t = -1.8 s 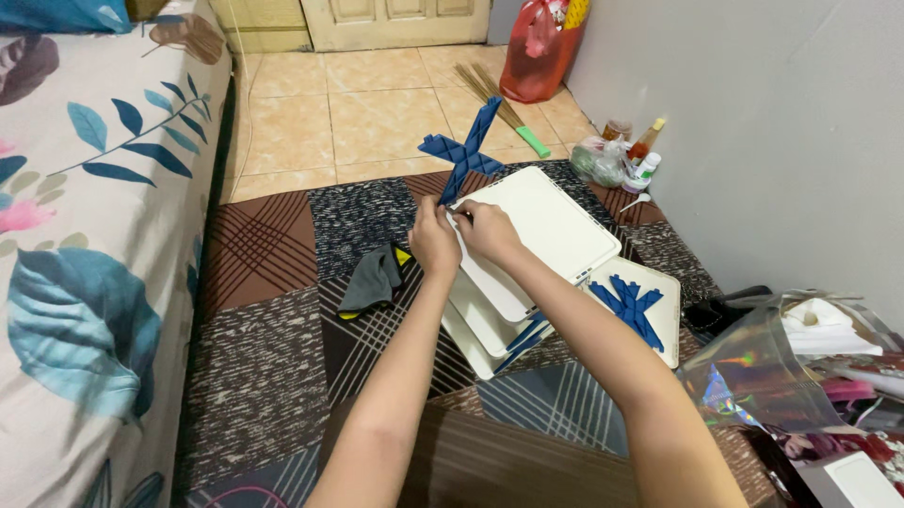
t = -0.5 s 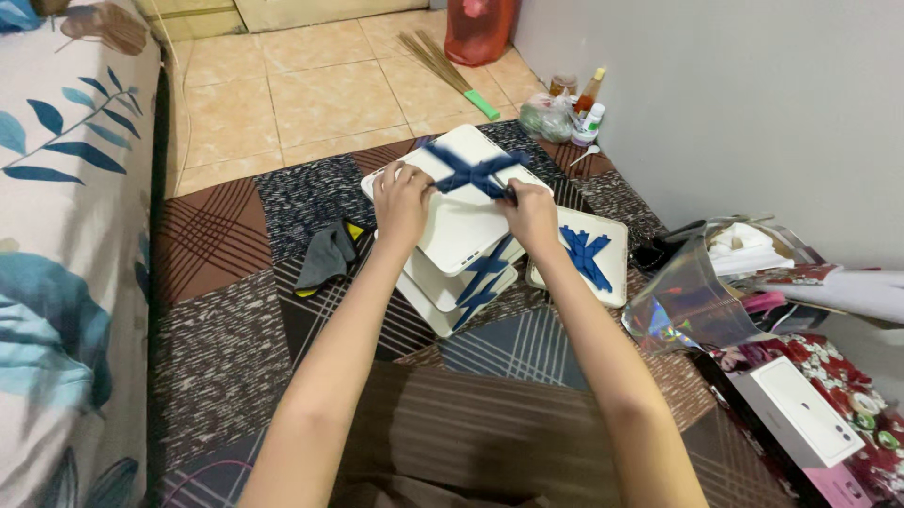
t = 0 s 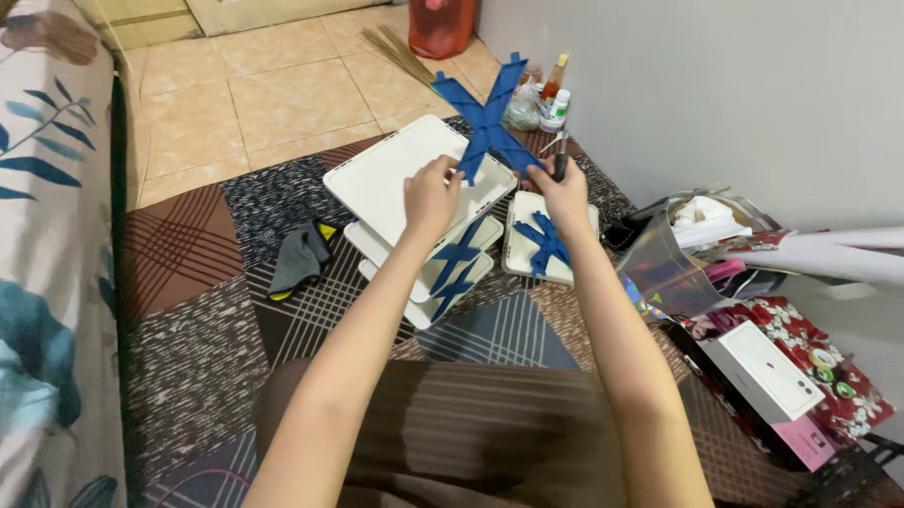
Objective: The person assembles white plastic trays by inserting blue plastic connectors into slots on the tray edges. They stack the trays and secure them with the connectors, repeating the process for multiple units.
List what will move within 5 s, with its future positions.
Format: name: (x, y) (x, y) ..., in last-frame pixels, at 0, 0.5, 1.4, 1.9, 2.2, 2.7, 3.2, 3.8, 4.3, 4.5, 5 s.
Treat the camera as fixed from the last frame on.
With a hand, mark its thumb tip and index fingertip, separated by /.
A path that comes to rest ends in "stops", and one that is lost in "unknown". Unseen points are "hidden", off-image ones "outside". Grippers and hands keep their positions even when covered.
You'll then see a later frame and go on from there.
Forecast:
blue X-shaped connector: (486, 124) (563, 225) (550, 229) stops
white tiered tray rack with blue braces: (412, 212) (412, 212) (412, 212) (413, 201) (414, 184) (406, 200) (395, 230) (380, 261) (389, 254) (399, 243) (443, 199)
black-handled knife: (561, 158) (615, 248) (551, 186) (496, 137) (504, 171) (487, 153) (459, 153) (467, 130) (432, 169) (441, 162) (513, 146)
left hand: (462, 175)/(458, 172) (541, 245)/(540, 237) (453, 286)/(452, 290) (382, 204)/(378, 197) (353, 155)/(351, 152) (334, 180)/(322, 197) (322, 215)/(310, 222) (333, 188)/(293, 195) (352, 178)/(310, 184) (353, 183)/(318, 176) (398, 212)/(366, 200)
right hand: (531, 168)/(548, 173) (596, 249)/(606, 244) (534, 191)/(531, 199) (484, 162)/(500, 152) (491, 195)/(501, 190) (470, 162)/(491, 174) (450, 166)/(470, 170) (455, 146)/(462, 142) (415, 183)/(441, 175) (418, 175)/(444, 166) (497, 149)/(523, 163)

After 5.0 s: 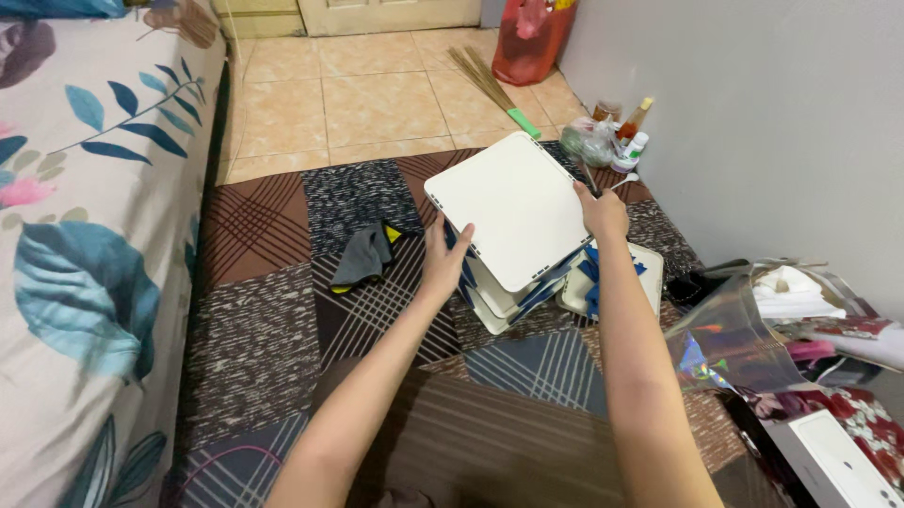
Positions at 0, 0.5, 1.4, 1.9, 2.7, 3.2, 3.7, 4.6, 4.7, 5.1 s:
white tiered tray rack with blue braces: (508, 223) (516, 215) (502, 212) (452, 198) (441, 195) (441, 198) (463, 204) (469, 202) (469, 202) (461, 204)
black-handled knife: (590, 182) (598, 189) (587, 239) (516, 193) (475, 181) (489, 178) (537, 196) (542, 198) (541, 198) (528, 189)
left hand: (470, 230)/(438, 213) (480, 193)/(451, 169) (555, 257)/(553, 203) (451, 203)/(463, 159) (438, 203)/(451, 151) (465, 214)/(468, 157) (485, 231)/(500, 174) stops
right hand: (575, 183)/(597, 200) (588, 182)/(599, 209) (588, 244)/(587, 251) (516, 209)/(518, 183) (476, 203)/(480, 177) (490, 196)/(491, 179) (538, 207)/(539, 194) (542, 209)/(541, 193) (541, 210)/(540, 193) (531, 199)/(532, 192)

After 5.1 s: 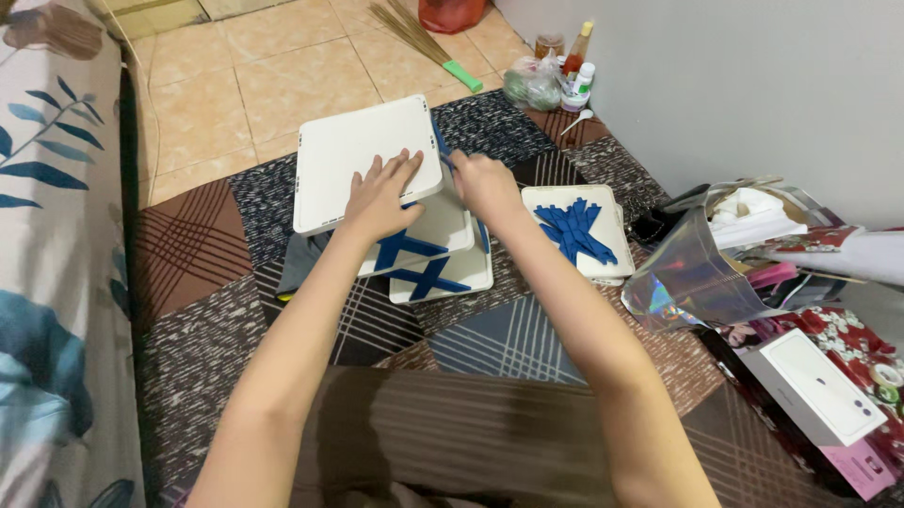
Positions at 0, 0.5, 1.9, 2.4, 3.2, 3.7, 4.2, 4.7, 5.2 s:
white tiered tray rack with blue braces: (384, 190) (374, 201) (377, 199) (358, 194) (351, 198) (364, 201) (367, 199) (365, 197) (375, 205)
black-handled knife: (451, 161) (500, 185) (438, 188) (401, 183) (380, 176) (394, 187) (415, 204) (395, 188) (383, 212)
left hand: (419, 213)/(419, 152) (373, 236)/(393, 171) (357, 208)/(342, 167) (318, 193)/(328, 160) (319, 197)/(327, 168) (331, 204)/(337, 174) (332, 205)/(340, 173) (336, 204)/(342, 171) (354, 219)/(359, 189)
right hand: (456, 171)/(456, 163) (492, 204)/(497, 185) (432, 197)/(428, 183) (391, 189)/(387, 177) (379, 180)/(379, 177) (391, 189)/(388, 186) (400, 209)/(400, 202) (393, 190)/(392, 187) (403, 207)/(399, 209)

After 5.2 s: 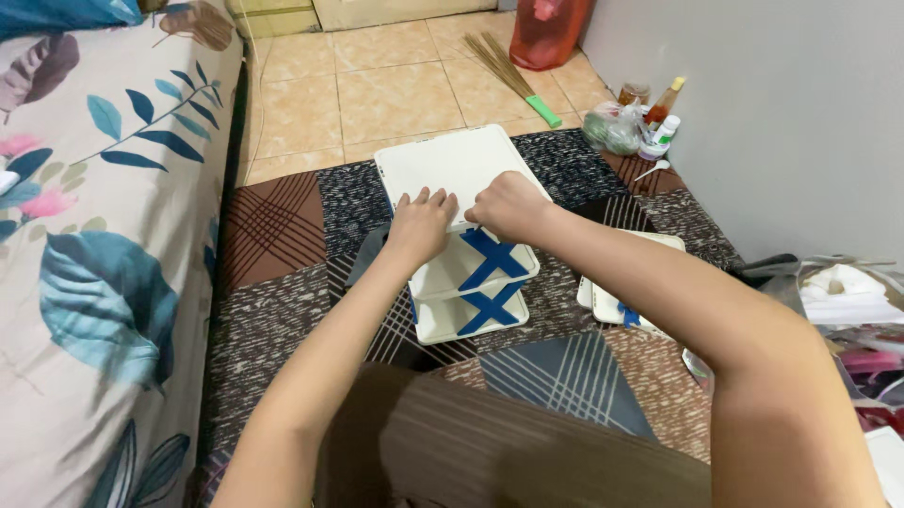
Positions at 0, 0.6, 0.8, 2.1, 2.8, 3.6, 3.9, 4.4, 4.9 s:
white tiered tray rack with blue braces: (462, 214) (466, 219) (463, 222) (463, 222) (484, 214) stops
black-handled knife: (472, 222) hidden hidden (536, 229) (575, 215) (574, 238) (564, 229) (564, 226) (581, 218)
left hand: (441, 224)/(451, 198) (444, 229)/(455, 208) (449, 218)/(455, 205) (431, 242)/(451, 196) (511, 234)/(511, 185) (587, 191)/(573, 164) (582, 186)/(567, 161) stops
right hand: (491, 220)/(487, 222) (478, 222)/(489, 225) (489, 222)/(499, 227) (526, 236)/(526, 228) (568, 223)/(576, 215) (576, 240)/(576, 237) (562, 230)/(566, 226) (564, 226)/(565, 223) (570, 212)/(574, 219)

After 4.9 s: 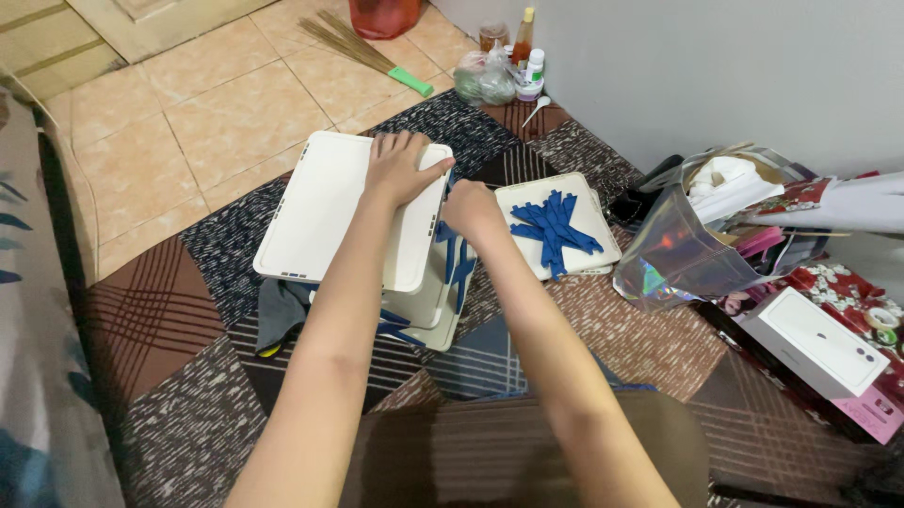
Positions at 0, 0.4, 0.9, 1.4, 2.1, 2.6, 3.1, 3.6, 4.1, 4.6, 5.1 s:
white tiered tray rack with blue braces: (362, 226) (364, 232) (364, 234) (384, 235) (386, 205) (387, 207) (382, 206) stops
black-handled knife: (460, 203) (470, 192) (484, 177) (483, 205) (503, 161) (495, 240) (481, 234) (483, 230) (476, 228) (451, 220) (487, 232)
left hand: (452, 166)/(426, 144) (447, 169)/(429, 144) (450, 167)/(435, 145) (311, 185)/(287, 171) (365, 244)/(377, 260) (432, 268)/(427, 245) (426, 252)/(425, 267) (425, 251)/(419, 269) (423, 252)/(417, 272) (426, 250)/(426, 265) (424, 254)/(419, 271)
right hand: (449, 199)/(457, 202) (463, 179)/(463, 191) (483, 180)/(489, 188) (459, 222)/(478, 222) (502, 180)/(511, 175) (491, 249)/(492, 244) (476, 239)/(478, 237) (475, 236)/(478, 236) (467, 232)/(470, 236) (453, 224)/(463, 219) (479, 236)/(491, 238)

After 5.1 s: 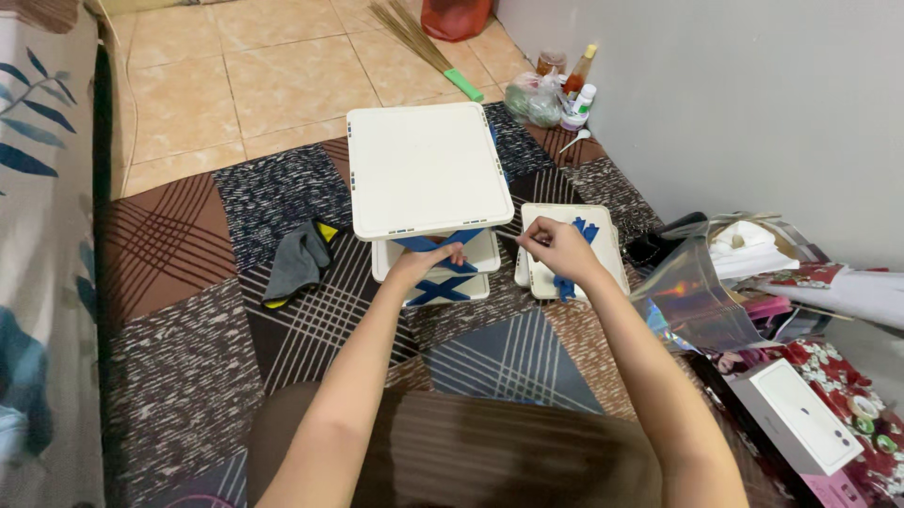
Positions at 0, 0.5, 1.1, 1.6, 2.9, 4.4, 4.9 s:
black-handled knife: (525, 238) (517, 232) (518, 240) (511, 233) hidden (512, 232) (488, 227)
right hand: (518, 240)/(527, 245) (511, 237)/(519, 238) (516, 244)/(539, 238) (506, 239)/(526, 234) (499, 213)/(502, 202) (509, 240)/(529, 236) (490, 226)/(502, 209)

